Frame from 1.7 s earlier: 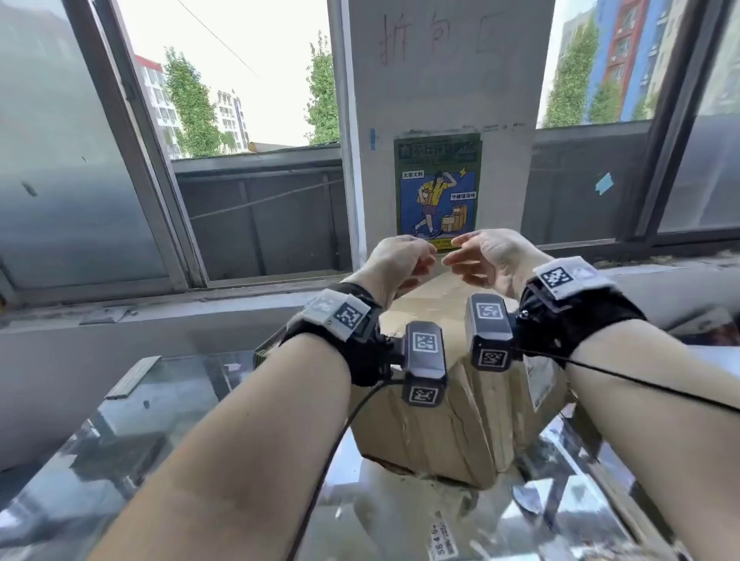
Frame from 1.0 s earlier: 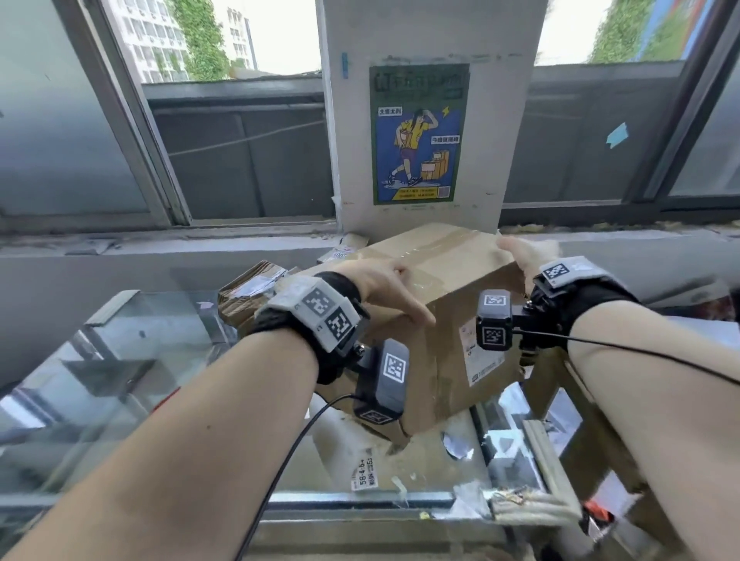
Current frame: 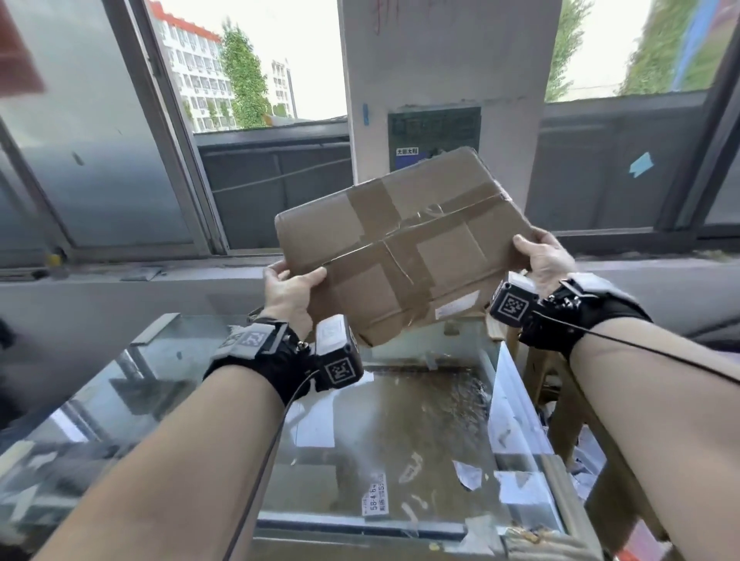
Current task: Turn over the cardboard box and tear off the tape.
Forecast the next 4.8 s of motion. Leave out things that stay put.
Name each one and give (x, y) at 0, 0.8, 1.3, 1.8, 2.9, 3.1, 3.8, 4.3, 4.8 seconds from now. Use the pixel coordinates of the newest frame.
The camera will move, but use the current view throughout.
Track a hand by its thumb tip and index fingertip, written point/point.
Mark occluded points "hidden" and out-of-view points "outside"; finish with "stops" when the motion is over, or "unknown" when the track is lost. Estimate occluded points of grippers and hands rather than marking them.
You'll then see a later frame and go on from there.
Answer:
brown cardboard box: (405, 246) (348, 258) (379, 262) (382, 279) (394, 285) (398, 286) (383, 287) (381, 292) (382, 294)
left hand: (329, 272)/(295, 262) (311, 197)/(255, 220) (352, 211)/(306, 194) (381, 245)/(369, 213) (412, 256)/(409, 247) (418, 262)/(415, 251) (395, 268)/(384, 235) (400, 263)/(380, 237) (396, 245)/(398, 242)
right hand: (511, 238)/(521, 227) (395, 250)/(400, 241) (420, 245)/(433, 226) (398, 260)/(397, 248) (422, 255)/(415, 256) (429, 262)/(423, 263) (404, 268)/(388, 261) (397, 249)/(393, 246) (403, 253)/(398, 251)

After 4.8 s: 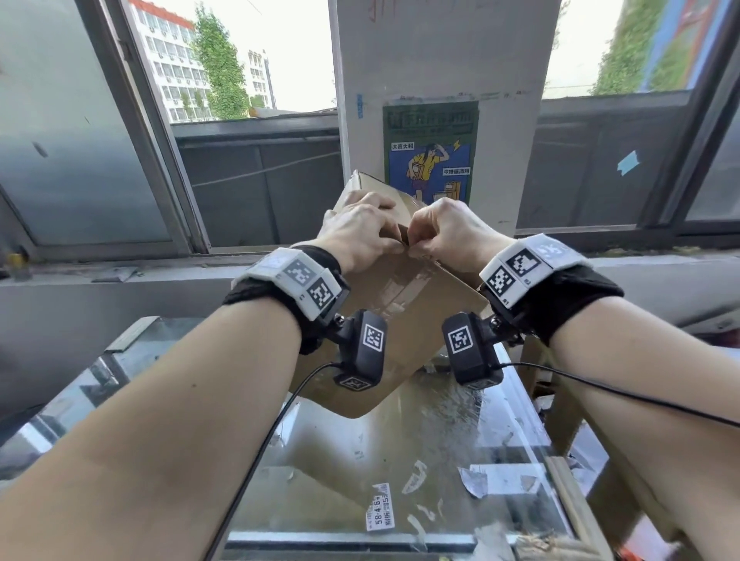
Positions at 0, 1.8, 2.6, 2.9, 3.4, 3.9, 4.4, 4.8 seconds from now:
brown cardboard box: (391, 298) (394, 279) (381, 329) (371, 328) (354, 332) (349, 330) (370, 326) (380, 329)
left hand: (403, 245)/(404, 242) (373, 195)/(358, 162) (389, 291)/(347, 268) (380, 291)/(326, 270) (363, 291)/(319, 271) (336, 286)/(325, 281) (351, 280)/(366, 264) (396, 302)/(391, 293)
right hand: (411, 254)/(406, 252) (470, 298)/(474, 299) (402, 267)/(394, 257) (386, 271)/(388, 260) (373, 275)/(385, 272) (342, 274)/(360, 275) (385, 264)/(389, 262) (393, 257)/(416, 265)

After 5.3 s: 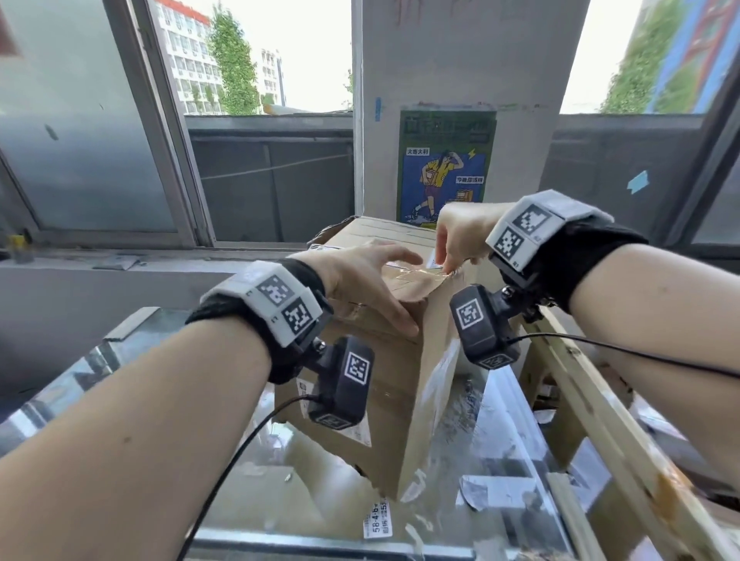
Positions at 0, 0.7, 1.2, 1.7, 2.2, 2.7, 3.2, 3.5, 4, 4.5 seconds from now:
strip of packing tape: hidden (437, 267) (436, 267) (427, 267) (426, 267) (425, 267) (419, 258) (409, 265) (405, 269) (401, 265)
left hand: (417, 333)/(423, 267) (466, 339)/(441, 274) (467, 327)/(437, 266) (461, 323)/(411, 267) (464, 320)/(412, 254) (461, 315)/(411, 267) (437, 316)/(412, 255) (435, 310)/(398, 248) (429, 306)/(393, 231) (424, 308)/(387, 237)
right hand: (444, 270)/(443, 264) (461, 267)/(473, 269) (455, 257)/(467, 259) (438, 269)/(444, 263) (434, 272)/(447, 260) (431, 279)/(441, 271) (434, 253)/(423, 238) (417, 254)/(414, 245) (412, 281)/(425, 260) (406, 284)/(416, 263)

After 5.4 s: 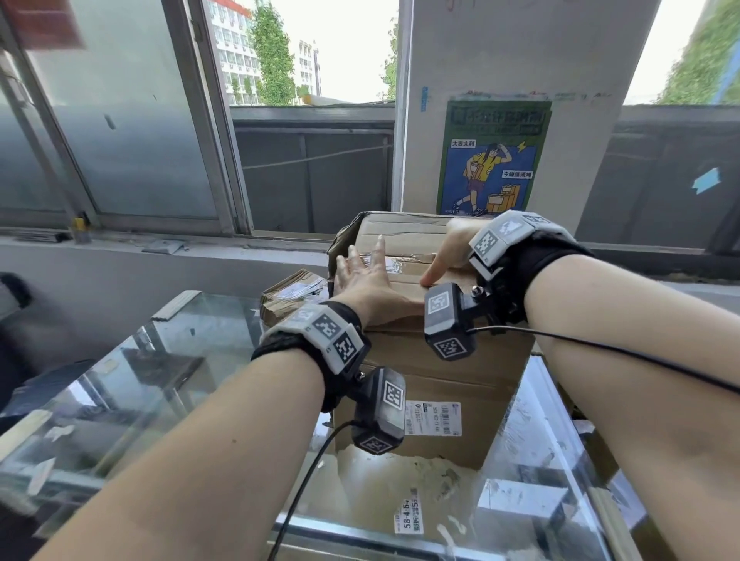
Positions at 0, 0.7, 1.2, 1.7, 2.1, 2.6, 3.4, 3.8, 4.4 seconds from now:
strip of packing tape: (410, 260) (403, 259) (393, 262) (383, 260) (379, 265) (379, 262) (378, 263) (379, 264) (371, 270)
left hand: (436, 303)/(379, 235) (426, 297)/(361, 240) (419, 302)/(357, 241) (411, 304)/(356, 244) (418, 307)/(351, 242) (415, 306)/(354, 238) (413, 315)/(365, 240) (395, 294)/(368, 256) (388, 305)/(362, 269)
right hand: (422, 282)/(448, 271) (404, 277)/(429, 251) (397, 283)/(424, 275) (384, 279)/(403, 258) (381, 284)/(409, 270) (384, 280)/(398, 258) (375, 283)/(388, 253) (382, 282)/(403, 268) (372, 295)/(381, 266)

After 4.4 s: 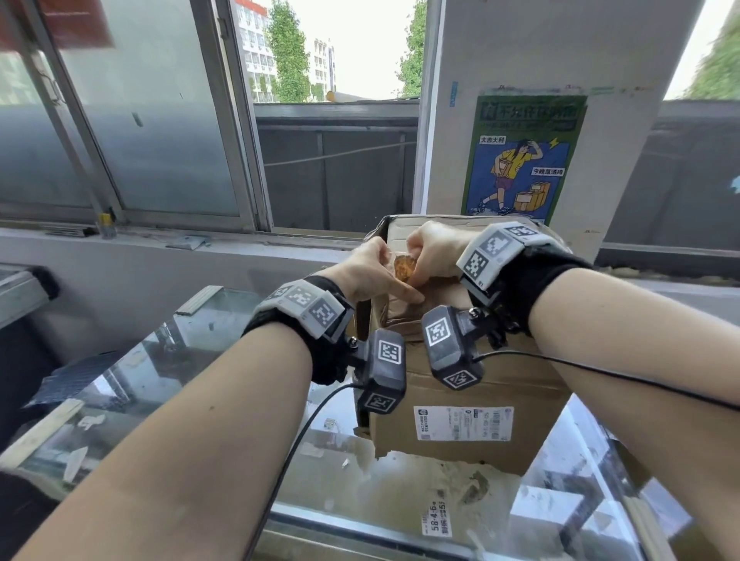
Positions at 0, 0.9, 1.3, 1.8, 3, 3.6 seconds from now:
brown cardboard box: (468, 345) (488, 343) (498, 341) (489, 332) (478, 323) (474, 323)
strip of packing tape: (405, 267) (460, 256) (475, 257) (469, 264) (464, 253) (456, 249)
left hand: (423, 303)/(395, 266) (430, 298)/(421, 245) (461, 288)/(429, 264) (513, 283)/(455, 270) (486, 283)/(464, 262) (489, 276)/(462, 265)
right hand: (406, 292)/(416, 264) (421, 262)/(434, 256) (430, 260)/(449, 262) (467, 267)/(479, 261) (469, 264)/(479, 252) (456, 247)/(468, 247)

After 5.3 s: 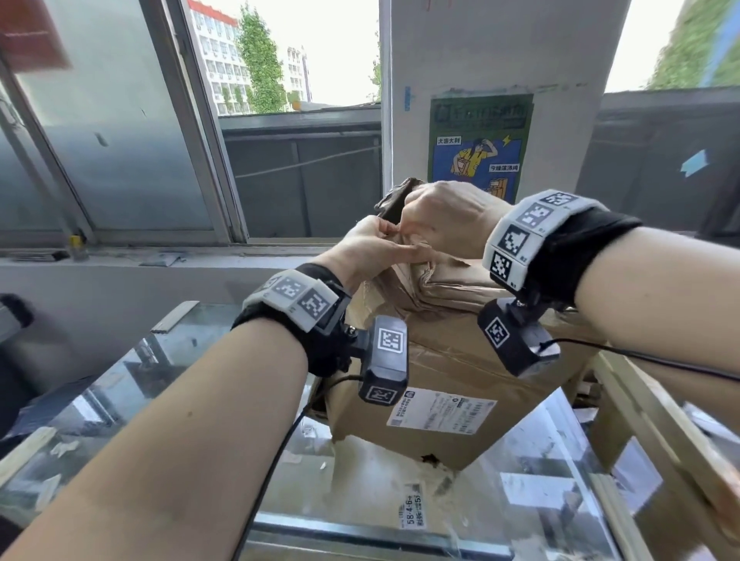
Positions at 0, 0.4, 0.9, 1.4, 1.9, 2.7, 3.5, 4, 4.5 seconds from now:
brown cardboard box: (445, 333) (455, 333) (455, 338) (456, 341) (462, 340) (447, 325) (440, 323) (390, 330) (383, 330)
strip of packing tape: (419, 257) (434, 239) (443, 236) (438, 238) (443, 237) (432, 222) (487, 212) (426, 229) (441, 232)
left hand: (447, 256)/(414, 249) (451, 249)/(409, 229) (425, 237)/(421, 230) (414, 230)/(417, 231) (422, 217)/(410, 223) (445, 235)/(417, 230) (406, 229)/(385, 230) (457, 307)/(410, 234) (415, 317)/(403, 246)
right hand: (410, 223)/(403, 233) (413, 210)/(407, 219) (432, 213)/(421, 225) (427, 231)/(413, 225) (426, 237)/(416, 226) (426, 203)/(417, 212) (432, 157)/(433, 177) (433, 190)/(434, 221) (442, 241)/(480, 227)

